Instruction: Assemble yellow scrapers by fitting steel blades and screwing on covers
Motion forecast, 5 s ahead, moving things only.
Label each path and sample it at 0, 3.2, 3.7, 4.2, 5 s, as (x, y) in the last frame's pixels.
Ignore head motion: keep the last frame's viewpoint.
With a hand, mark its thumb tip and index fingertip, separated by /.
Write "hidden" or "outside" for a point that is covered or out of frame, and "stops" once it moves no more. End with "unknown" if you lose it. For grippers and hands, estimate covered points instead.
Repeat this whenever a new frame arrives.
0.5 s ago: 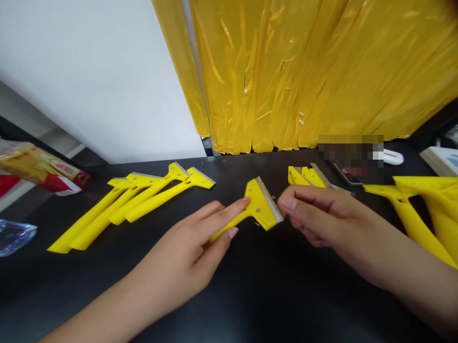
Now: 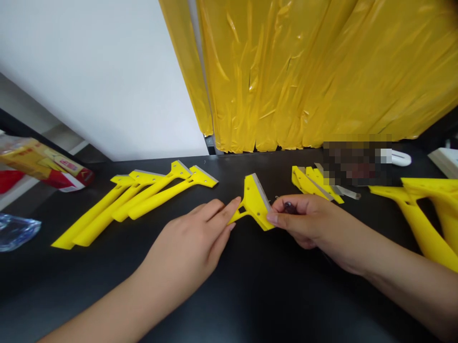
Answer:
yellow scraper: (171, 192) (216, 251) (215, 251) (217, 255) (222, 256)
small red-handled screwdriver: (288, 207) hidden (311, 204) stops
left hand: (231, 226)/(242, 203) (241, 216)/(238, 216) (242, 218)/(238, 225) (242, 221)/(236, 228) (253, 238)/(251, 224)

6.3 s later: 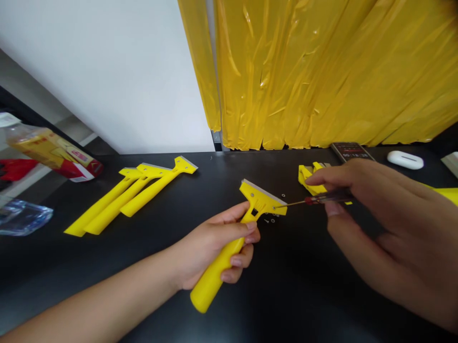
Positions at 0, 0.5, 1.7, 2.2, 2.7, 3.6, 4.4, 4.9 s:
yellow scraper: (233, 247) (234, 247) (235, 242) (241, 242) (237, 240) (233, 244) stops
small red-handled screwdriver: (318, 200) (314, 194) (284, 174) hidden hidden (276, 173) (283, 175) (282, 153)
left hand: (261, 225)/(250, 223) (263, 231)/(254, 224) (265, 220)/(256, 222) (266, 217)/(256, 223) (264, 215)/(254, 227) (263, 218)/(254, 224) (266, 222)/(255, 227) (262, 216)/(253, 222)
right hand: (325, 205)/(313, 194) (329, 201)/(321, 195) (282, 164)/(275, 162) unknown

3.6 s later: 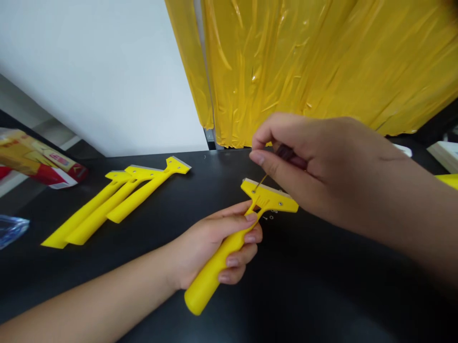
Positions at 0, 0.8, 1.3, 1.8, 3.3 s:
yellow scraper: (231, 245) (233, 248) (231, 244) (244, 203) (245, 206)
small red-handled screwdriver: (273, 166) (281, 168) (279, 142) hidden hidden
left hand: (262, 216)/(253, 222) (265, 220)/(254, 225) (261, 214)/(251, 221) (238, 217)/(251, 187) (233, 223)/(248, 190)
right hand: (264, 162)/(259, 158) (274, 161)/(277, 153) (279, 130)/(282, 148) (269, 206)/(287, 222) (269, 218)/(291, 235)

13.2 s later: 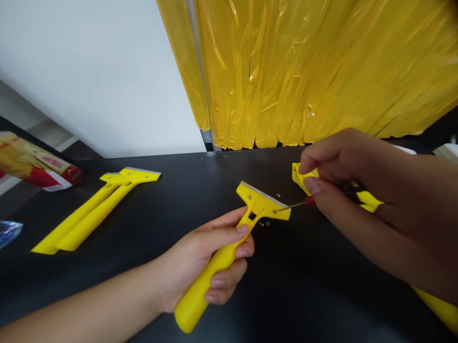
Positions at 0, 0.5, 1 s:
small red-handled screwdriver: (315, 199) (304, 193) (304, 194)
left hand: (252, 225)/(244, 235) (257, 237)/(255, 232) (260, 239)/(258, 235)
right hand: (313, 189)/(306, 175) (310, 191)/(303, 187) (311, 189)/(302, 193)

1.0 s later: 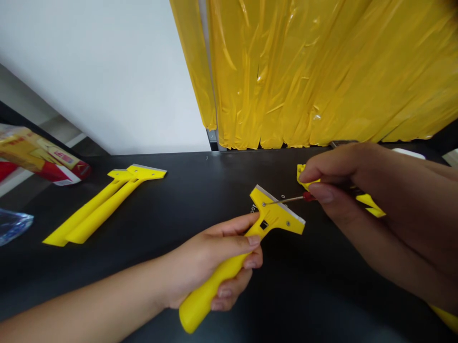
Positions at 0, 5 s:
yellow scraper: (234, 261) (245, 217)
left hand: (266, 239)/(263, 236) (239, 231)/(263, 197)
right hand: (320, 191)/(310, 196) (312, 214)/(307, 213)

